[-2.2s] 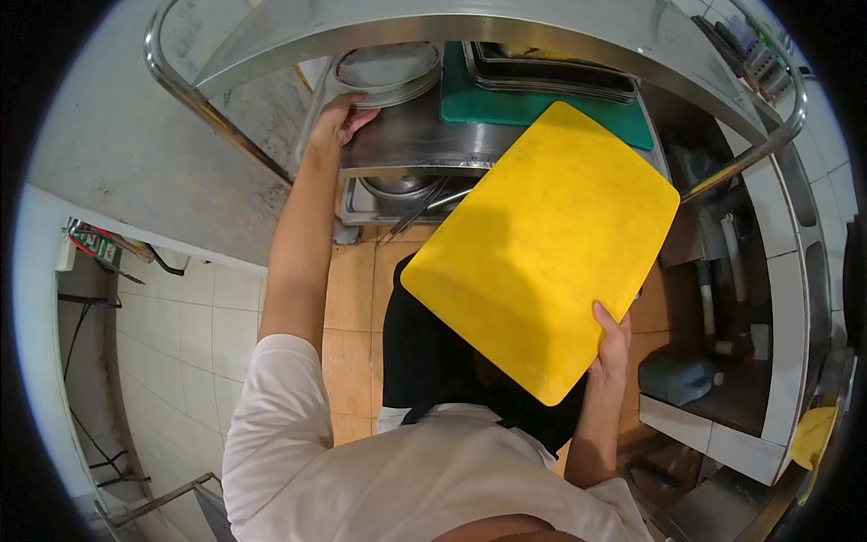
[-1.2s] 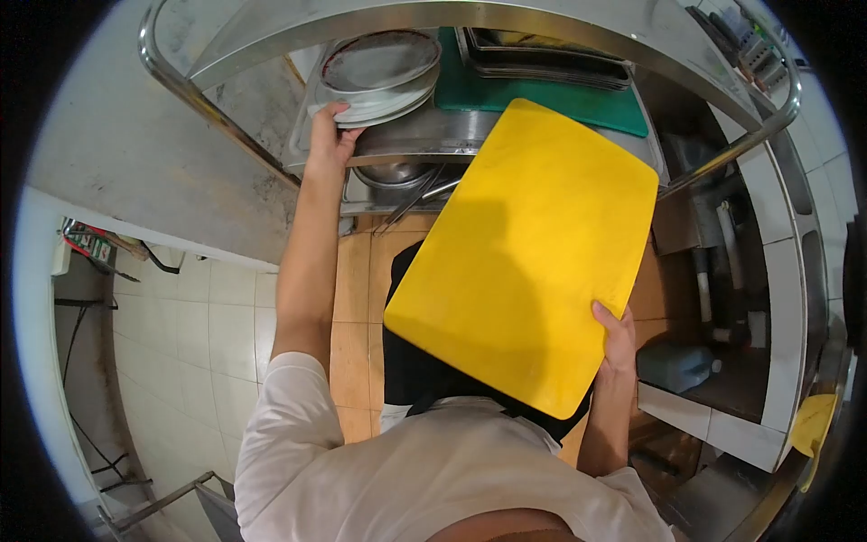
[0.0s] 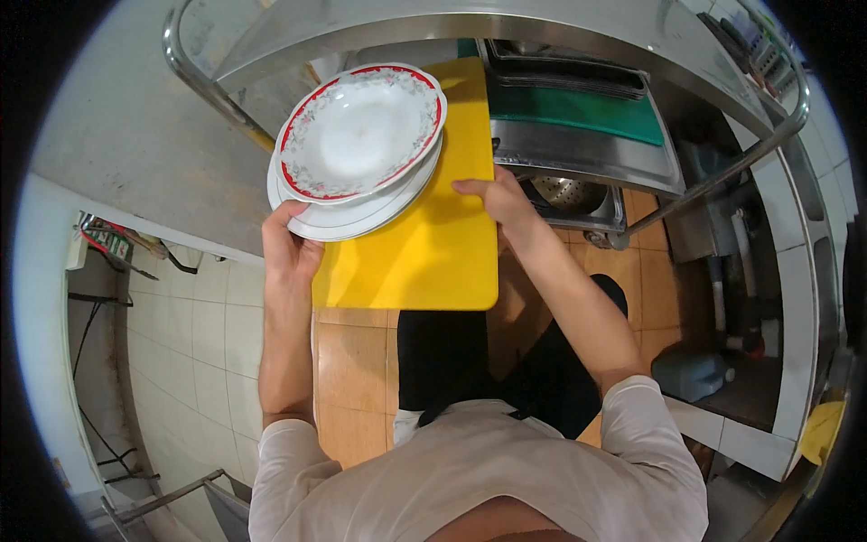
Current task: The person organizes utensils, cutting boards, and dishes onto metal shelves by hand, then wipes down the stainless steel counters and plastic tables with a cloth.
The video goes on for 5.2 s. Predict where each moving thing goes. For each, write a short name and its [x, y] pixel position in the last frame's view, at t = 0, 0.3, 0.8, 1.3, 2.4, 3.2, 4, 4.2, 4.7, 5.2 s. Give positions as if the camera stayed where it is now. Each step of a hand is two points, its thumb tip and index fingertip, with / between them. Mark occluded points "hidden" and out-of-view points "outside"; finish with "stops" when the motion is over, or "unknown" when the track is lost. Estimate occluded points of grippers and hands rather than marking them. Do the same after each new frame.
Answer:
yellow cutting board: [420, 210] [445, 128] [443, 99] [419, 107] stops
stack of white plates with red-rimmed dish: [359, 146] [357, 153] [362, 157] [369, 157] hidden hidden hidden hidden outside outside
bunch of metal spoons: hidden hidden hidden hidden hidden hidden hidden [139, 139] [131, 372] [189, 478]
left hand: [296, 202]/[306, 183] [298, 213]/[306, 192] [303, 213]/[313, 193] [312, 213]/[321, 193] unknown
right hand: [456, 185]/[449, 164] [442, 126]/[437, 120] [456, 93]/[452, 107] [472, 122]/[501, 106] unknown

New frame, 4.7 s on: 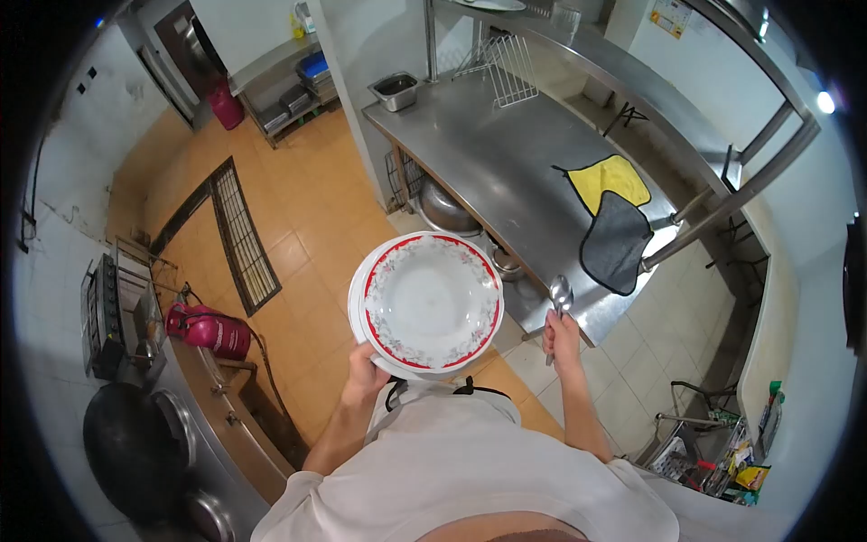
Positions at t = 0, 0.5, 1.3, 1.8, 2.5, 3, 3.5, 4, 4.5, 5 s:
stack of white plates with red-rimmed dish: [428, 304] [424, 310] [521, 409] [584, 501] outside outside outside hidden hidden hidden
bunch of metal spoons: [559, 301] [490, 300] [569, 444] [591, 534] outside outside hidden hidden hidden hidden
left hand: [377, 339]/[386, 312] [376, 329]/[388, 299] [478, 387]/[503, 370] [576, 489]/[595, 461] outside outside unknown
right hand: [550, 312]/[546, 321] [470, 318]/[472, 307] [528, 444]/[547, 434] [571, 521]/[581, 518] outside outside outside unknown

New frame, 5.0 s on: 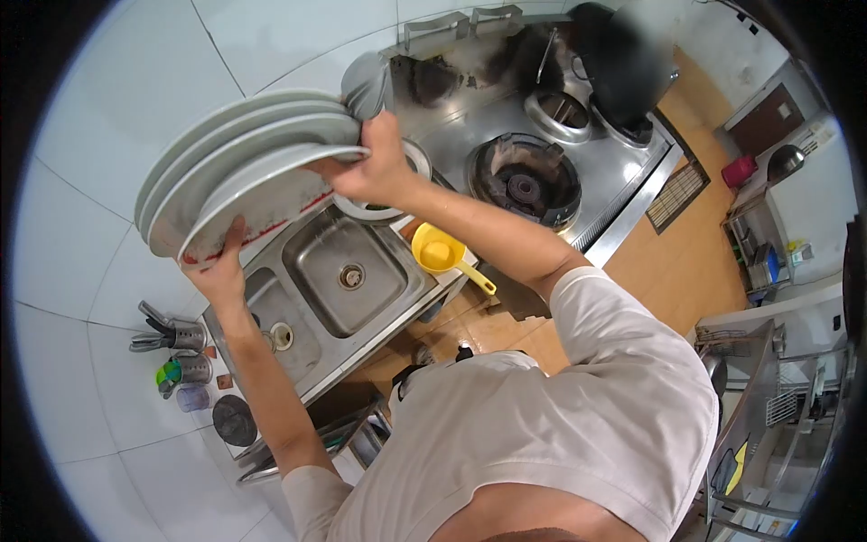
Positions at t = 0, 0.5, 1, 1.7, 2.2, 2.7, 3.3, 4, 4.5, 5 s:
stack of white plates with red-rimmed dish: [255, 176] [270, 202] [328, 197] [525, 258] [661, 355] [708, 363] [751, 377] [763, 363] [766, 369] [763, 384]
bunch of metal spoons: [368, 89] [372, 117] [433, 124] [651, 315] [690, 367] [719, 377] [750, 406] [762, 386] [765, 391] [759, 405]
left hand: [241, 224]/[200, 216] [257, 244]/[213, 234] [306, 238]/[256, 222] [467, 260]/[455, 226] [649, 344]/[637, 322] [712, 351]/[703, 336] [758, 358]/[756, 355] [769, 348]/[764, 343] [773, 354]/[767, 356] [771, 372]/[765, 374]
right hand: [304, 169]/[321, 122] [324, 188]/[342, 137] [389, 189]/[413, 140] [551, 271]/[557, 257] [673, 372]/[669, 365] [710, 380]/[707, 375] [748, 395]/[743, 395] [760, 377]/[756, 378] [765, 379]/[760, 382] [760, 393]/[755, 396]

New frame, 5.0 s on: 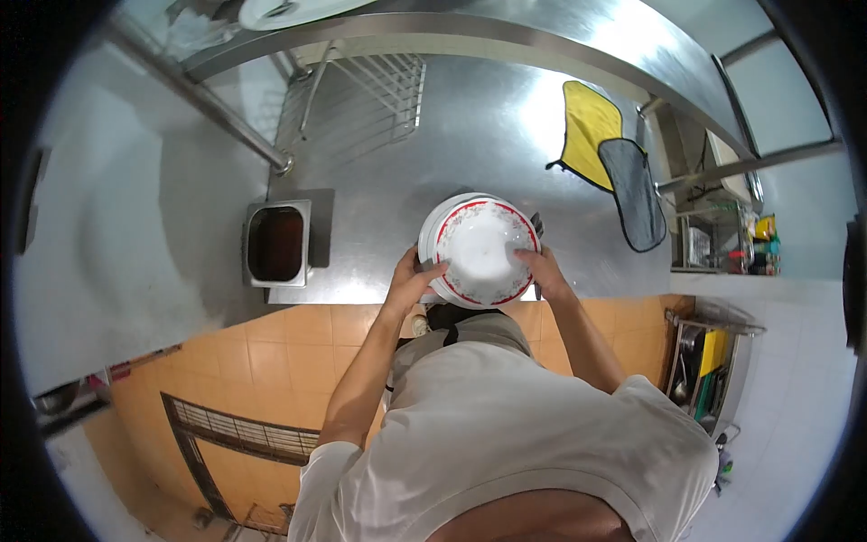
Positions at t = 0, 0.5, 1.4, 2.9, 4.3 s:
stack of white plates with red-rimmed dish: [481, 251] [499, 248] [385, 173] [407, 8] outside
bunch of metal spoons: [536, 228] [553, 228] [430, 136] hidden hidden
left hand: [447, 262]/[434, 245] [465, 257]/[449, 239] [350, 194]/[333, 193] [253, 28]/outside outside
right hand: [517, 252]/[514, 244] [533, 253]/[528, 241] [415, 162]/[417, 159] outside/[524, 6] outside

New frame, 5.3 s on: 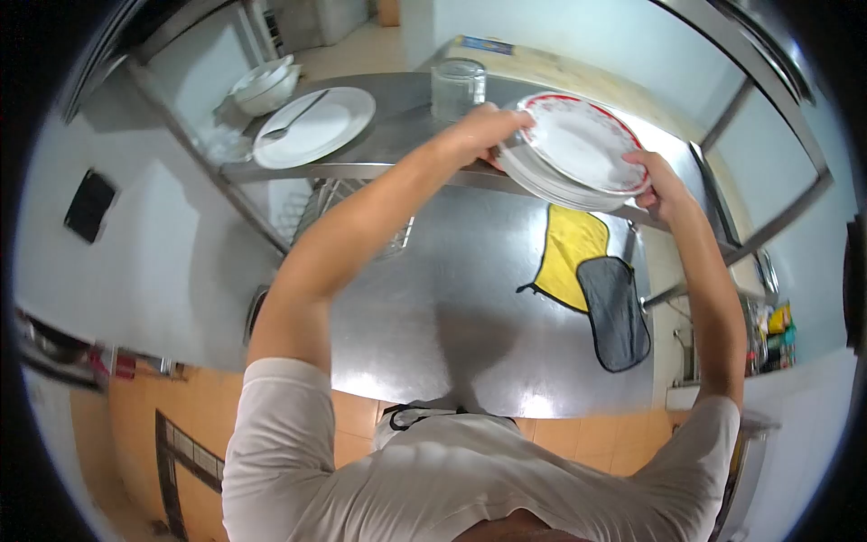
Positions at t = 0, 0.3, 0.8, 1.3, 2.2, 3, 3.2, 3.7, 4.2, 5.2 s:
bunch of metal spoons: hidden hidden [681, 146] [593, 237] [672, 510] outside outside hidden hidden hidden
left hand: [533, 123]/[520, 137] [536, 118]/[508, 132] [274, 136]/[275, 122] [258, 134]/[267, 127] [673, 516]/[685, 505] outside outside outside outside outside
right hand: [627, 154]/[631, 166] [623, 147]/[629, 159] [667, 146]/[664, 159] [585, 274]/[564, 283] [660, 521]/[656, 517] outside outside unknown

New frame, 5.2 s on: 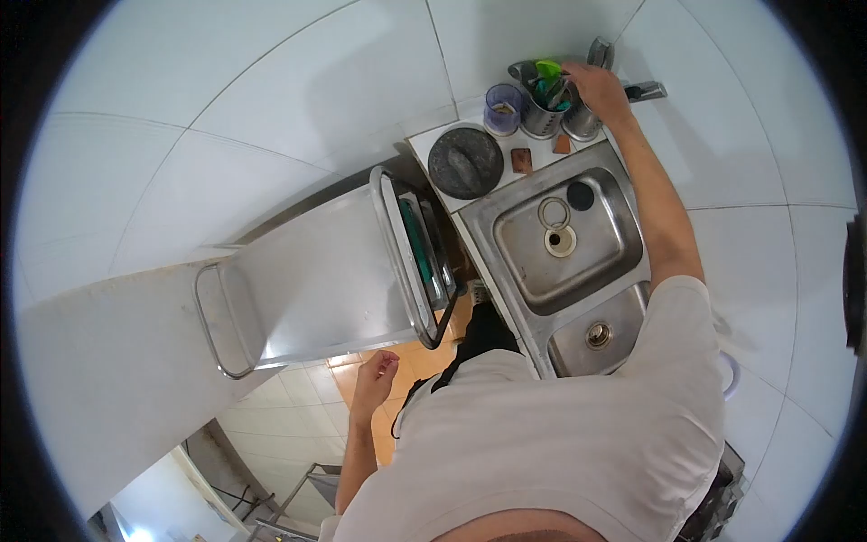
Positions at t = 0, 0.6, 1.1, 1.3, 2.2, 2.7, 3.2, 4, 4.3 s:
left hand: [395, 361]/[396, 359] [399, 358]/[400, 355] [378, 359]/[379, 370] [350, 401]/[361, 408] outside outside outside outside outside
right hand: [570, 76]/[565, 66] [555, 98]/[554, 80] [507, 131]/[508, 105] [365, 334]/[361, 318] outside outside outside outside outside

